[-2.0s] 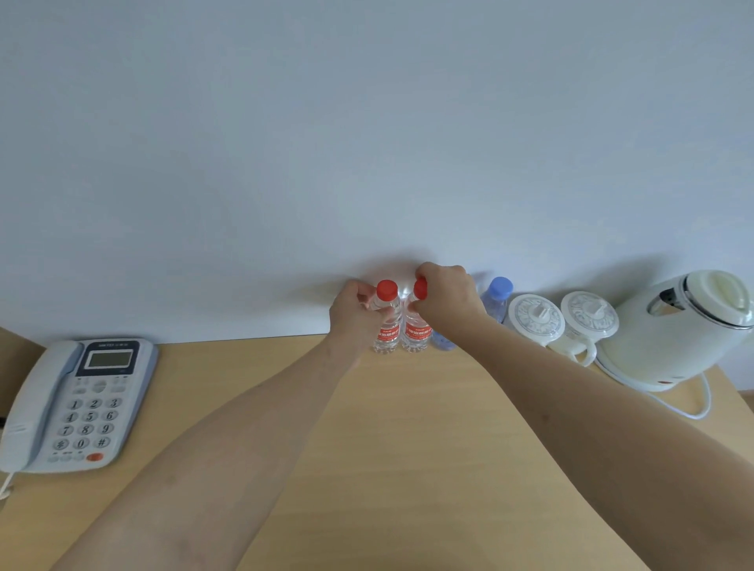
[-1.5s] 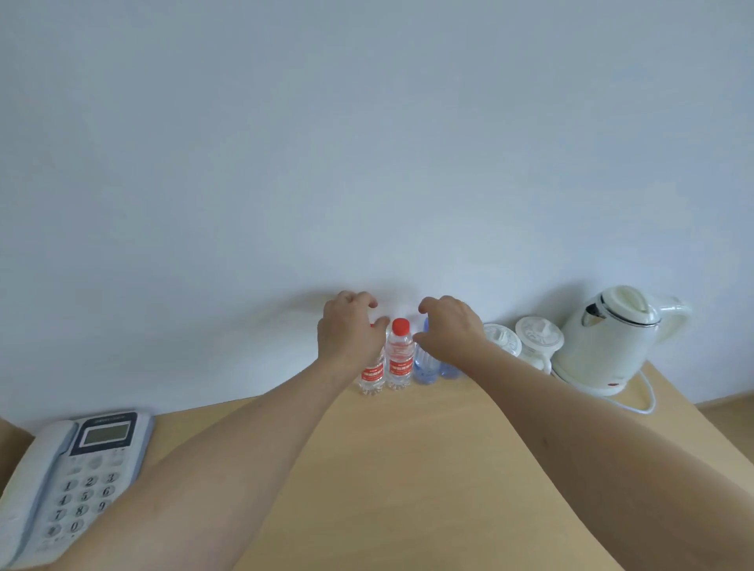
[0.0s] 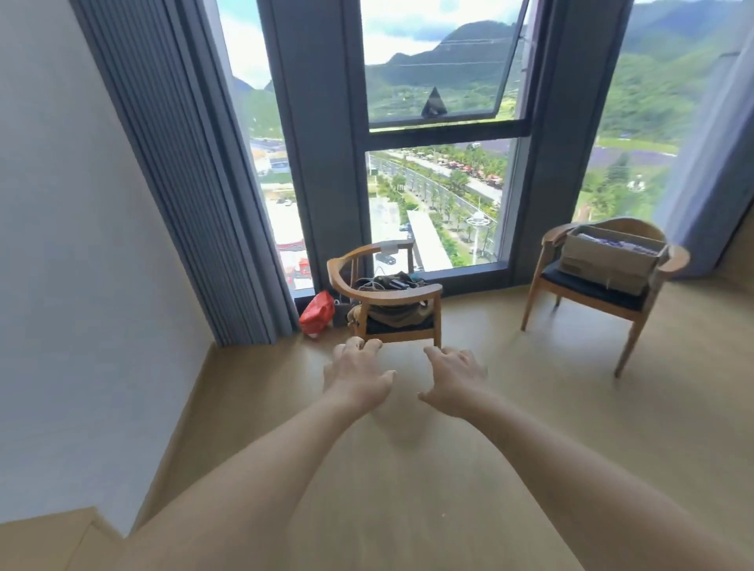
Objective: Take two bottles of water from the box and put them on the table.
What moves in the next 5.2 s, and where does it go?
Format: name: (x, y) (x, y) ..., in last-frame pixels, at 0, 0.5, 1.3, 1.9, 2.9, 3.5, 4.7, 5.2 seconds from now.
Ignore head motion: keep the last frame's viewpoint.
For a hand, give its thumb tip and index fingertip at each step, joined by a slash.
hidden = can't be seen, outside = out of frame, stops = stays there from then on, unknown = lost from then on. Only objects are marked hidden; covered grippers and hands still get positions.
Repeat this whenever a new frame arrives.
white-capped bottle with white and blue label: hidden hidden hidden hidden (621, 213) (612, 235) (603, 236) (621, 188)
white-capped bottle with red and white label: hidden hidden hidden hidden (632, 225) (628, 250) (630, 243) (640, 193)
left hand: (394, 367)/(378, 339) (524, 308)/(519, 286) (579, 256)/(578, 247) (621, 229)/(617, 225) (620, 212)/(616, 211) (611, 232)/(610, 233) (608, 234)/(605, 238) (638, 176)/(628, 191)
right hand: (415, 390)/(423, 356) (532, 322)/(550, 300) (594, 262)/(606, 255) (636, 237)/(646, 233) (639, 227)/(642, 225) (629, 245)/(625, 248) (622, 238)/(627, 243) (640, 178)/(634, 190)

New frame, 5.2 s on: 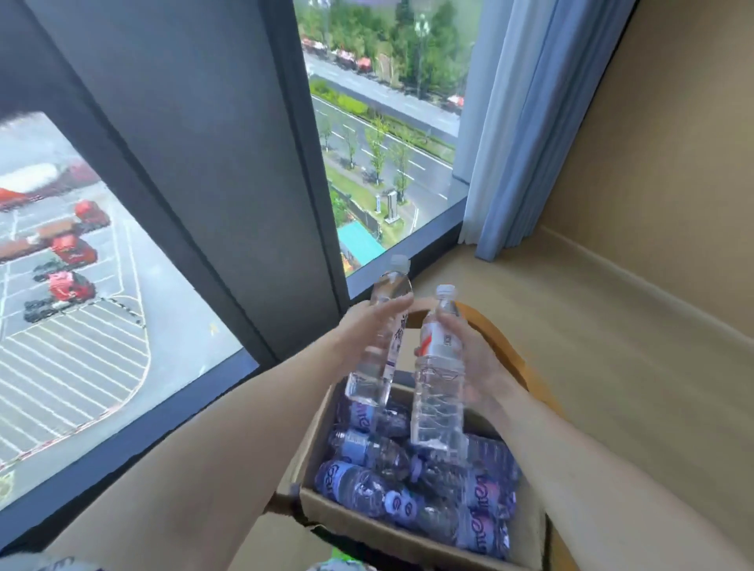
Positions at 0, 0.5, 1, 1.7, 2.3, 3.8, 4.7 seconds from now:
white-capped bottle with white and blue label: (379, 336) (249, 373) outside hidden hidden hidden hidden
white-capped bottle with red and white label: (439, 371) (333, 364) outside hidden hidden hidden hidden
left hand: (419, 299)/(401, 319) (260, 302)/(268, 330) outside unknown
right hand: (428, 312)/(419, 329) (289, 303)/(287, 326) outside unknown

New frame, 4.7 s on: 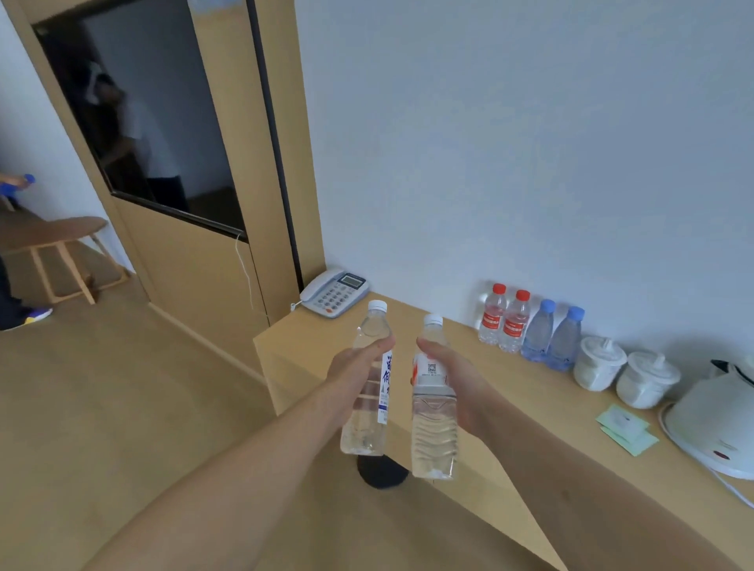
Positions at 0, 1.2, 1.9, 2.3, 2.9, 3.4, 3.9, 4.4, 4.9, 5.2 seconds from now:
white-capped bottle with white and blue label: (369, 380) (414, 305) (426, 300) (424, 294) (447, 288) (449, 290) (444, 296) (444, 296) (444, 296) hidden
white-capped bottle with red and white label: (434, 399) (450, 318) (459, 309) (455, 306) (466, 296) (469, 296) (466, 297) (466, 297) (466, 297) hidden
left hand: (398, 338)/(393, 359) (433, 285)/(424, 290) (419, 293)/(437, 281) (426, 286)/(436, 275) (448, 284)/(451, 267) (451, 285)/(452, 268) (456, 257)/(461, 245) (486, 302)/(500, 293) (599, 556)/(664, 528) unknown
right hand: (413, 346)/(412, 363) (444, 281)/(456, 293) (446, 287)/(472, 284) (452, 278)/(464, 283) (463, 278)/(473, 277) (464, 276)/(480, 276) (469, 270)/(493, 260) (487, 327)/(525, 316) outside unknown

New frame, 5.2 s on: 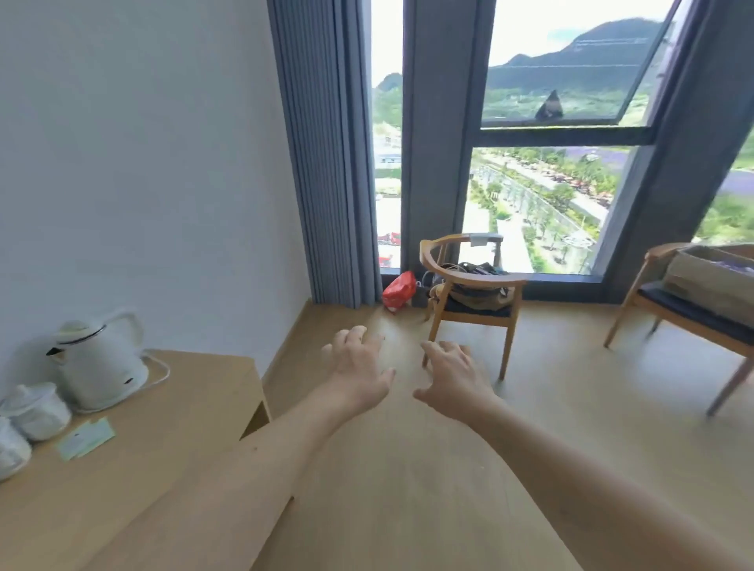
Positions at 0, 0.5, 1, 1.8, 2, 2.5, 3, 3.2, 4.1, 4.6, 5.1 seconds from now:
Ganten bottle with purple cap: hidden hidden hidden hidden hidden hidden (717, 265) (717, 265) (711, 270) (720, 264) (724, 225)
ribbed clear bottle with dark blue cap: hidden hidden hidden outside outside outside outside outside outside outside (751, 240)
left hand: (394, 365)/(380, 333) (574, 339)/(567, 312) (643, 293)/(642, 274) (721, 248)/(716, 237) (735, 246)/(731, 236) (737, 220)/(737, 215) (732, 233)/(731, 231) (732, 243)/(727, 241) (712, 271)/(717, 276) (719, 263)/(720, 268) (729, 227)/(720, 231)
right hand: (408, 389)/(421, 344) (577, 356)/(601, 330) (642, 304)/(676, 287) (719, 256)/(741, 246) (729, 255)/(750, 248) (736, 230)/outside (734, 237)/(753, 237) (742, 246)/outside outside outside/(752, 270) (737, 234)/(746, 236)

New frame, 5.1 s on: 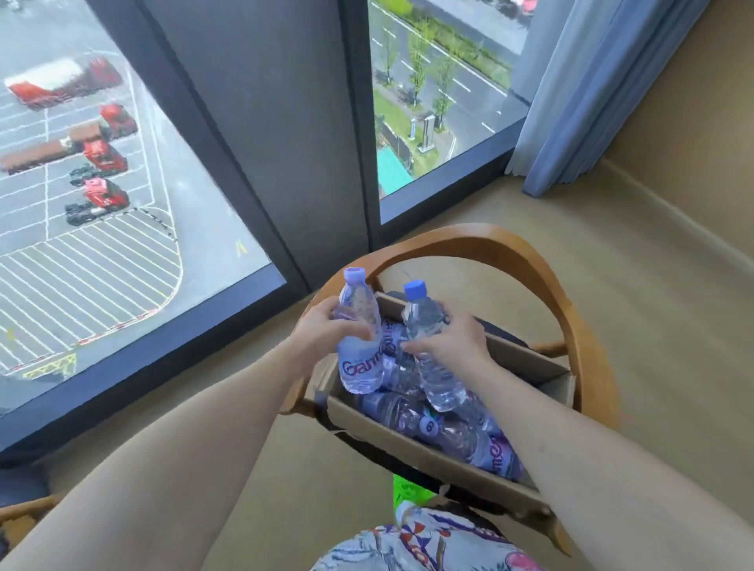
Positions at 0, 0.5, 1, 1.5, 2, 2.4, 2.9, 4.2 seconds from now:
Ganten bottle with purple cap: (358, 333) (86, 385) outside hidden hidden hidden hidden hidden
ribbed clear bottle with dark blue cap: (432, 347) (220, 348) outside hidden hidden hidden hidden hidden
left hand: (371, 336)/(362, 313) (119, 344)/(141, 346) outside unknown
right hand: (399, 347)/(421, 314) (161, 324)/(186, 303) outside unknown

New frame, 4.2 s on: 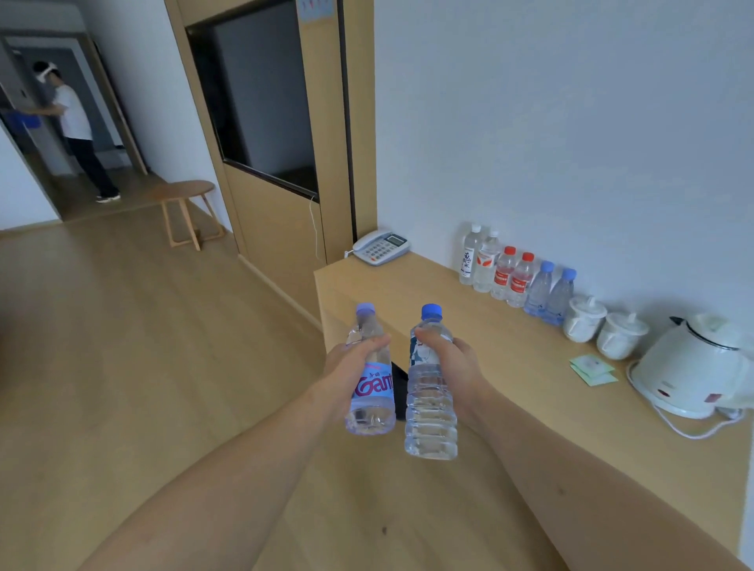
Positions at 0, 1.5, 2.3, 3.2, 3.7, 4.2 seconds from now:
Ganten bottle with purple cap: (370, 372) (392, 235) (419, 237) (433, 234) stops
ribbed clear bottle with dark blue cap: (430, 384) (420, 247) (439, 243) (450, 240) (450, 235) (444, 233)
left hand: (396, 341)/(384, 355) (407, 227)/(402, 235) (422, 243)/(427, 237) (435, 242)/(437, 230) (436, 244)/(435, 234) (429, 225)/(437, 217)
right hand: (414, 334)/(421, 343) (422, 222)/(431, 232) (437, 232)/(452, 233) (443, 238)/(463, 238) (445, 238)/(457, 234) (445, 230)/(460, 228)

